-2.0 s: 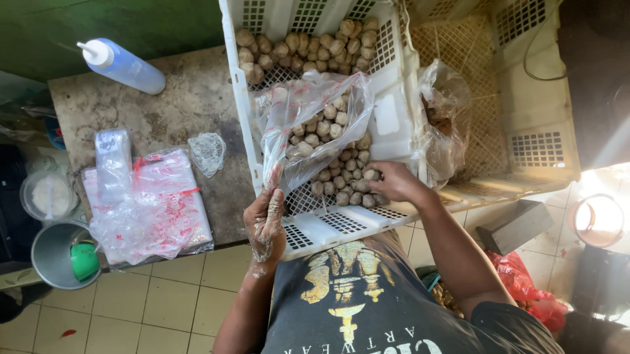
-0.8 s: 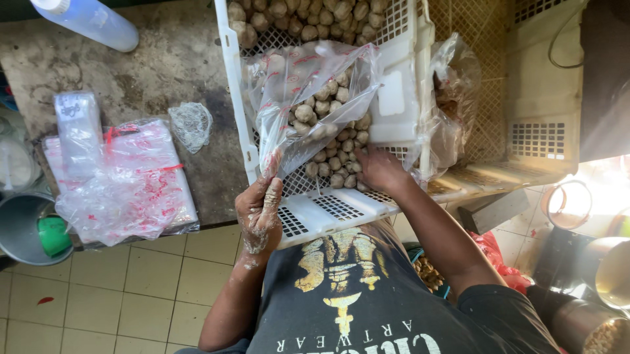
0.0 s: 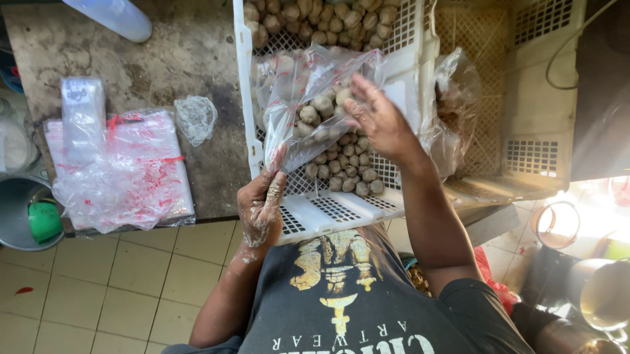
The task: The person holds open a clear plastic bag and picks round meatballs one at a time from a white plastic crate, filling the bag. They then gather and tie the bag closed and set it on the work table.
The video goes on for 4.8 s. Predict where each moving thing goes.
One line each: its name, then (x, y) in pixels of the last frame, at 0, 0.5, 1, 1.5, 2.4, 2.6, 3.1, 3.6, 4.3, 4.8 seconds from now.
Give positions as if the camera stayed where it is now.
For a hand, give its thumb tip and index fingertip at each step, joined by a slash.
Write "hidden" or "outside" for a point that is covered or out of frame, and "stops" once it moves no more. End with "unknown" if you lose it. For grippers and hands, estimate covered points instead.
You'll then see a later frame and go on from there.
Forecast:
round meatballs: hidden hidden (362, 176) (361, 131) hidden hidden hidden hidden hidden hidden
round meatballs: hidden hidden hidden hidden (360, 187) (362, 178) (360, 112) hidden hidden hidden
right hand: (347, 94)/(353, 67) (368, 194)/(361, 171) (356, 185)/(353, 177) (365, 107)/(347, 106) (355, 194)/(357, 180) (351, 184)/(351, 182) (338, 105)/(338, 103) (347, 174)/(354, 163) (354, 187)/(345, 174) (352, 187)/(352, 167)

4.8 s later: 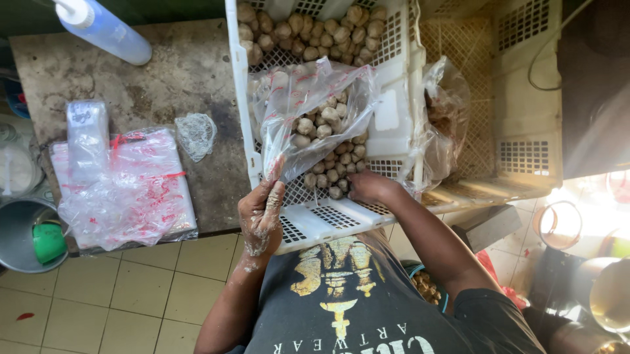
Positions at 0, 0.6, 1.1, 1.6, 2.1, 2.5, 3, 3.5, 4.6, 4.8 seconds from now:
clear plastic bag with red print: (313, 113) (309, 106) (312, 113) (312, 112) (312, 112) (312, 113) (306, 113) (322, 87) (36, 198) (50, 147)
round meatballs: hidden hidden (330, 193) (330, 193) (312, 205) (318, 157) (329, 114) hidden hidden hidden
left hand: (280, 185)/(279, 162) (283, 184)/(282, 161) (286, 188)/(283, 165) (283, 185)/(281, 164) (281, 184)/(281, 161) (281, 187)/(280, 163) (281, 185)/(280, 163) (279, 59)/(295, 43) unknown
right hand: (350, 195)/(349, 176) (320, 144)/(310, 110) (356, 179)/(359, 165) (348, 197)/(346, 182) (312, 216)/(303, 202) (308, 161)/(302, 162) (328, 118)/(335, 87) (365, 89)/(368, 90) outside/(387, 82) outside/(250, 24)

